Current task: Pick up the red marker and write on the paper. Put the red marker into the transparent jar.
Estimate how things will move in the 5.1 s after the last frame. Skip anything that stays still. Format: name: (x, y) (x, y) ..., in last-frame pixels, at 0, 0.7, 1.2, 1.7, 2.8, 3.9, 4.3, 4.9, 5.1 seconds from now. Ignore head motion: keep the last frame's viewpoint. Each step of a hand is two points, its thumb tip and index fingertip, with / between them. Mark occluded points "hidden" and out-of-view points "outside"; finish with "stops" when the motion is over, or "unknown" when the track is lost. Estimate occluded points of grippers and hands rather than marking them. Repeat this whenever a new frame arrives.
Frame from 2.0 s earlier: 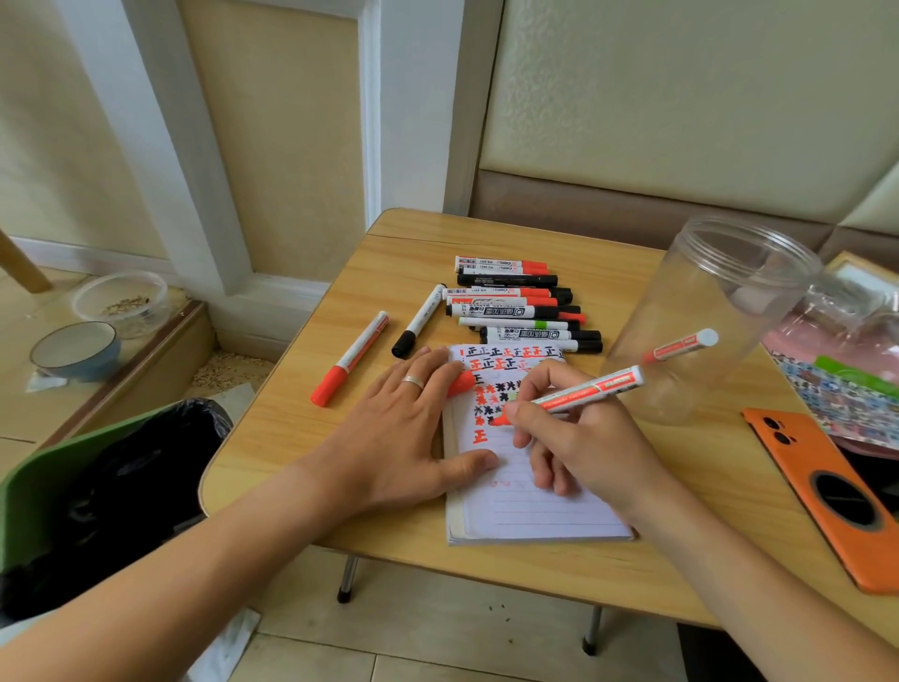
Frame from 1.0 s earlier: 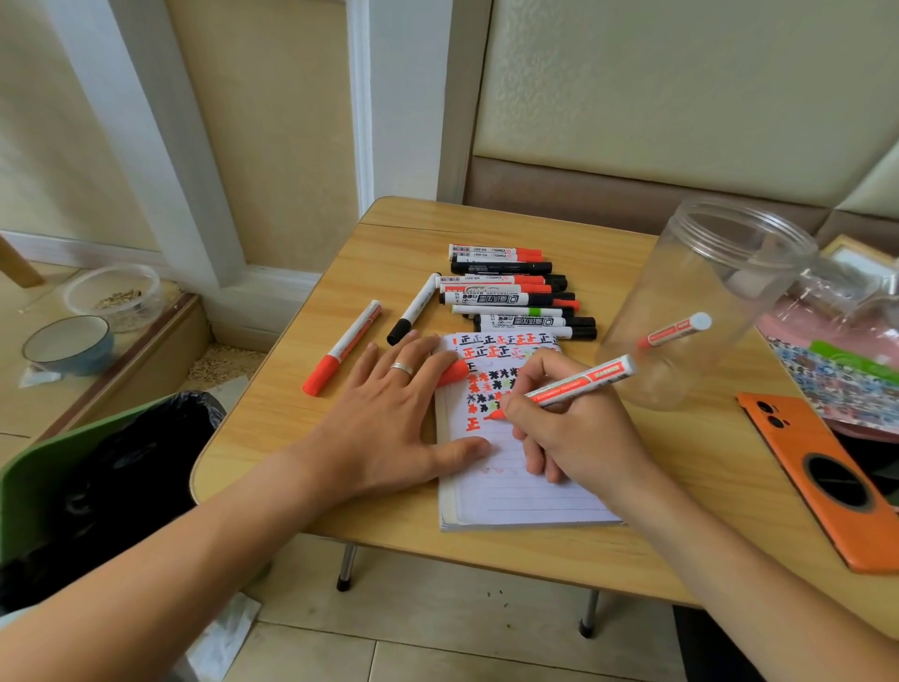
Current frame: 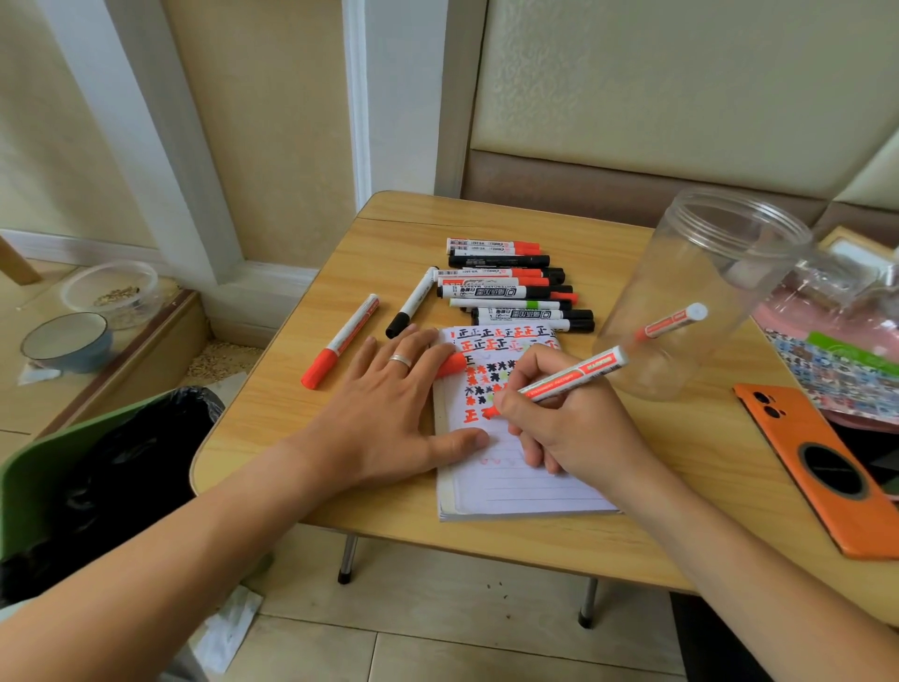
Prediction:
red whiteboard marker: (558, 381) (564, 379) (566, 367) (532, 373) (514, 386) (710, 215) (665, 337) (690, 312) (690, 312)
red marker cap: (452, 364) (452, 364) (457, 370) (466, 375) (453, 374) (657, 274) (630, 371) hidden hidden
left hand: (484, 430)/(456, 338) (480, 407)/(458, 339) (460, 377)/(469, 354) (468, 378)/(478, 359) (492, 383)/(481, 388) (478, 369)/(480, 358) (480, 358)/(477, 354) (479, 370)/(481, 347) (479, 369)/(478, 343)
right hand: (500, 393)/(519, 399) (509, 400)/(527, 401) (515, 363)/(526, 367) (549, 347)/(521, 358) (502, 394)/(512, 391) (753, 166)/(734, 145) (651, 223)/(675, 238) (564, 314)/(535, 314) (553, 315)/(525, 309)

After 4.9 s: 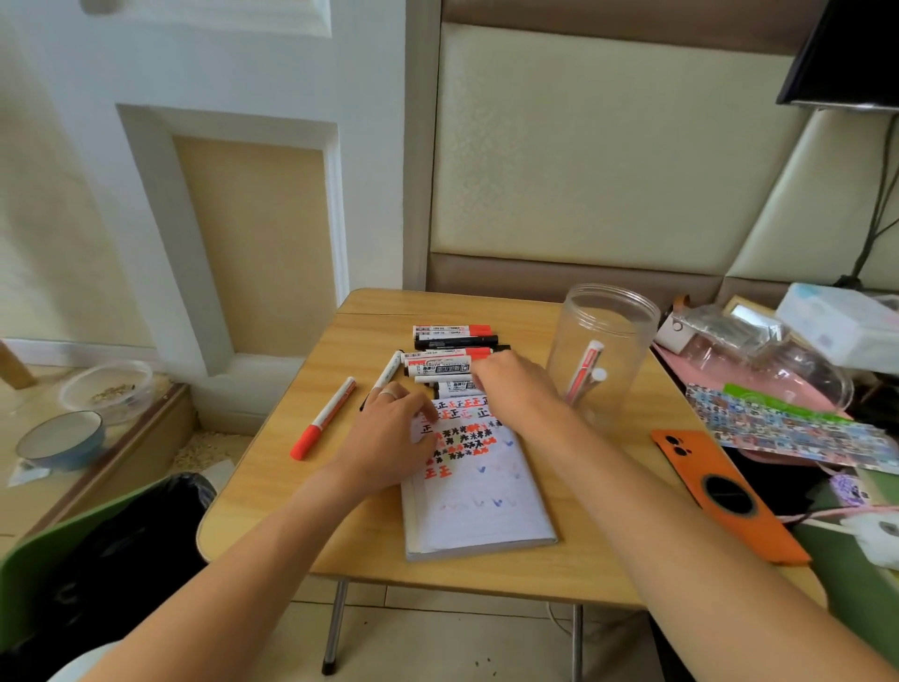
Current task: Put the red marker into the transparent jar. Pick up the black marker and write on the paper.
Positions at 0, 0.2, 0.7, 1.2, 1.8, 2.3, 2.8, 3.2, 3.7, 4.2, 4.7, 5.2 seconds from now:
black whiteboard marker: (462, 392) (462, 392) (450, 391) (442, 369) (459, 401) (457, 414) (450, 409) (459, 414) (449, 414) (447, 414) (459, 404) (481, 387)
black marker cap: hidden hidden hidden hidden hidden hidden hidden (405, 423) (387, 425) (386, 407) stops
left hand: (439, 433)/(439, 414) (438, 432)/(437, 411) (438, 432)/(436, 413) (437, 432)/(440, 408) (441, 420)/(438, 429) (450, 416)/(444, 441) (439, 416)/(437, 434) (414, 417)/(405, 417) (396, 419)/(391, 405) (386, 403)/(395, 397) (446, 462)/(439, 417) (454, 472)/(458, 423)
right hand: (505, 382)/(482, 384) (497, 384)/(475, 381) (481, 387)/(466, 386) (465, 374)/(462, 362) (485, 407)/(480, 399) (456, 429)/(456, 418) (452, 423)/(453, 416) (458, 429)/(472, 424) (462, 430)/(473, 422) (461, 427)/(470, 419) (480, 412)/(471, 407) (489, 419)/(475, 402)

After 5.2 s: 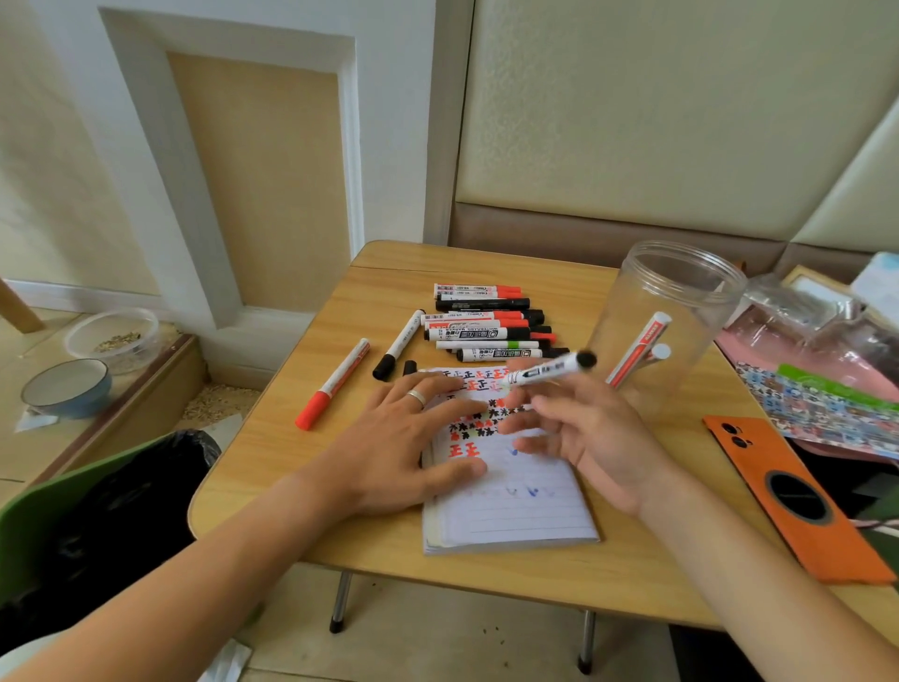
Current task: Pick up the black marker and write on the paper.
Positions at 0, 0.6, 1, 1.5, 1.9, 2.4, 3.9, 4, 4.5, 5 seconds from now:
black whiteboard marker: (548, 370) (561, 404) (553, 411) (559, 410) (558, 409) (562, 411) (551, 399) stops
black marker cap: (409, 368) (409, 368) (409, 368) (409, 368) (409, 368) (409, 368) (411, 371) (409, 374) (407, 385) (442, 390)
left hand: (483, 457)/(488, 398) (487, 465)/(493, 401) (491, 476)/(492, 403) (490, 476)/(493, 403) (489, 476)/(498, 406) (488, 475)/(498, 405) (411, 372)/(417, 352) (414, 374)/(419, 356) (402, 386)/(410, 370) (437, 394)/(451, 368)
right hand: (526, 397)/(510, 376) (501, 412)/(518, 421) (499, 420)/(511, 425) (504, 421)/(516, 428) (504, 425)/(516, 433) (506, 423)/(516, 433) (497, 396)/(503, 408) (495, 397)/(501, 407) (493, 399)/(499, 407) (506, 386)/(498, 391)

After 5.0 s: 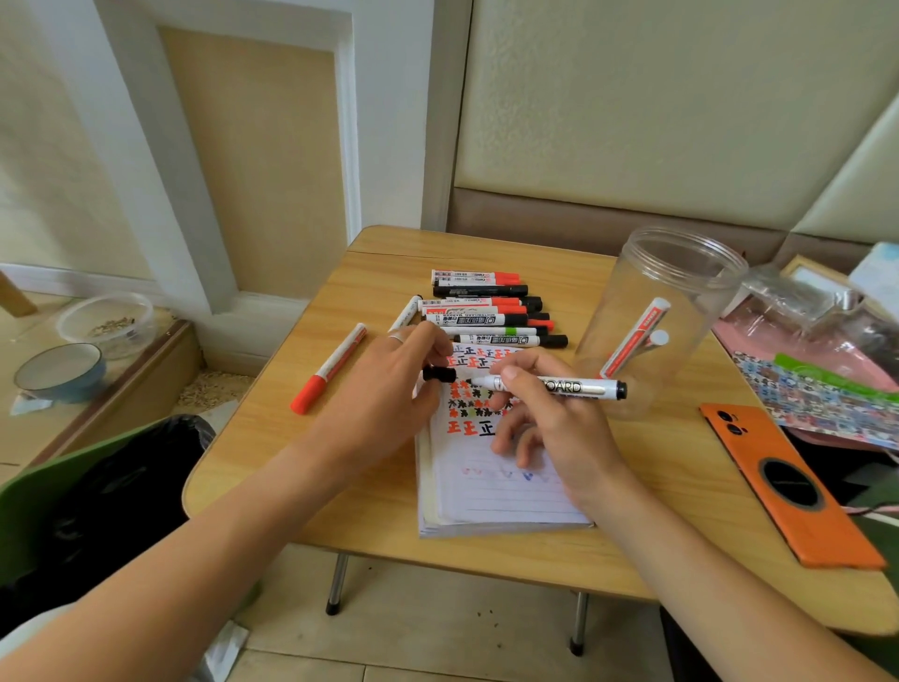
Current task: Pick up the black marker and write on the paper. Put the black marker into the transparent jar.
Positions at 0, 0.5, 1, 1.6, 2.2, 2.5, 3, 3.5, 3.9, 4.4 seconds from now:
black whiteboard marker: (548, 385) (527, 382) (494, 381) (489, 390) (576, 281) (725, 180) (622, 334) (608, 336) (615, 333) (625, 329)
black whiteboard marker: (508, 340) (508, 340) (508, 340) (508, 340) (508, 340) (508, 340) (508, 340) (508, 340) (508, 340) (486, 348)
black marker cap: (438, 374) (454, 393) (432, 384) (425, 391) (510, 323) (649, 223) (608, 362) (597, 364) hidden hidden
left hand: (433, 379)/(448, 353) (471, 397)/(474, 384) (489, 403)/(483, 368) (474, 396)/(471, 383) (462, 410)/(465, 369) (459, 412)/(465, 369) (459, 412)/(472, 369) (458, 412)/(473, 367) (458, 412)/(471, 370) (456, 416)/(462, 375)
right hand: (503, 371)/(495, 376) (498, 368)/(495, 377) (513, 368)/(511, 373) (487, 385)/(502, 383) (599, 261)/(625, 233) (764, 173)/(782, 122) (679, 239)/(667, 246) (611, 266)/(645, 284) (628, 245)/(639, 233) (529, 342)/(506, 337)

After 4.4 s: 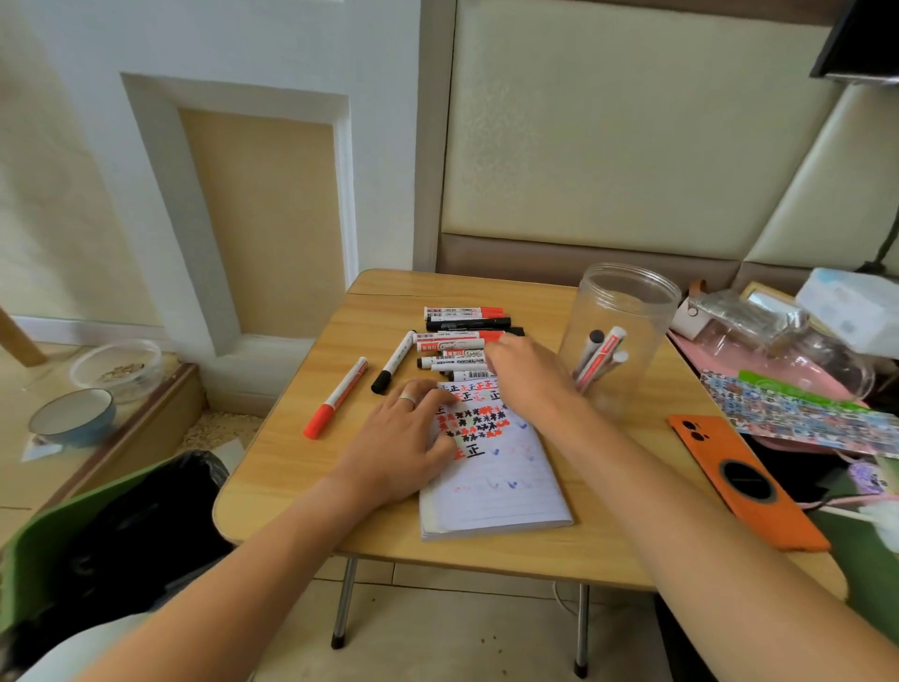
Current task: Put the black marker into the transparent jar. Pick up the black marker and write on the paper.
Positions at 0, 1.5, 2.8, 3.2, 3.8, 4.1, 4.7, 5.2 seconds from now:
black whiteboard marker: (475, 374) (483, 379) (480, 425) (483, 417) (537, 395) (557, 399) (552, 408) (548, 408)
black marker cap: hidden (439, 405) (423, 402) (400, 407) (396, 409) stops
left hand: (449, 433)/(454, 398) (452, 411)/(446, 413) (436, 402)/(429, 399) (407, 402)/(391, 392) (468, 444)/(474, 395) (472, 441)/(481, 406) (491, 464)/(496, 408) (492, 464)/(500, 410)
right hand: (512, 367)/(492, 363) (491, 369)/(510, 348) (463, 420)/(475, 410) (480, 414)/(479, 405) (539, 379)/(515, 351) (507, 400)/(505, 408) (508, 420)/(517, 427) (506, 419)/(516, 426)

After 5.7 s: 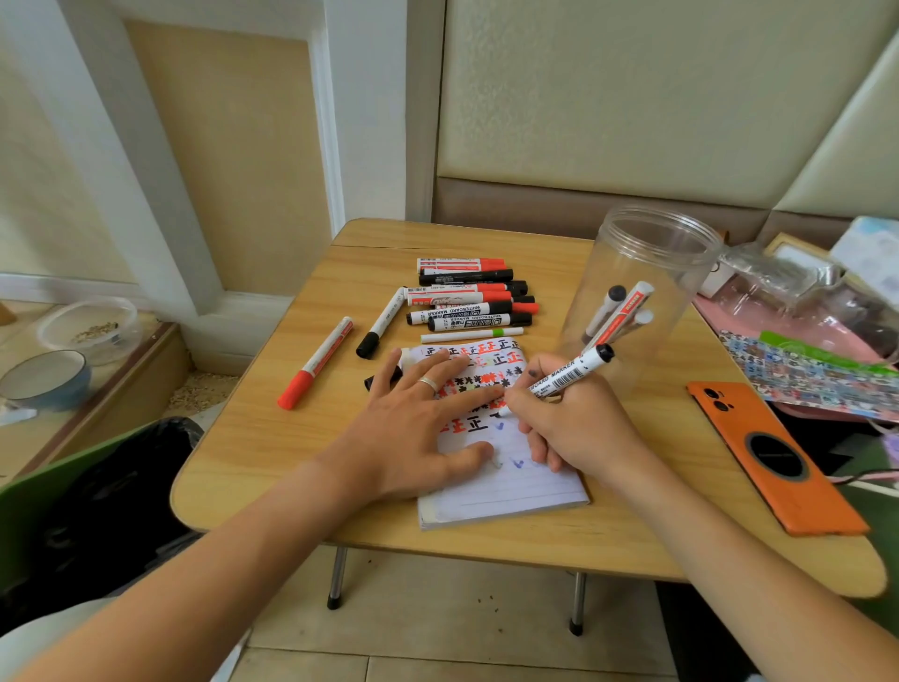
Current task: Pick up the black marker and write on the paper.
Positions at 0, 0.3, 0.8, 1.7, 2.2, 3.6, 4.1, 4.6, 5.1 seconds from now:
black whiteboard marker: (562, 377) (564, 375) (569, 373) (566, 372) (553, 368) (501, 372) (483, 385) (478, 388) (483, 371)
black marker cap: (379, 380) (379, 380) (379, 380) (379, 380) hidden (436, 384) (421, 392) (418, 390) (425, 383)
left hand: (492, 441)/(500, 378) (489, 442)/(500, 380) (491, 440)/(500, 379) (491, 440)/(500, 380) (419, 383)/(424, 345) (447, 389)/(457, 371) (464, 398)/(473, 367) (455, 391)/(458, 380) (460, 391)/(457, 370)
right hand: (511, 391)/(522, 398) (511, 395)/(525, 403) (516, 387)/(526, 397) (515, 391)/(530, 402) (499, 372)/(506, 384) (518, 346)/(513, 354) (490, 380)/(493, 382) (483, 383)/(484, 389) (501, 358)/(500, 351)

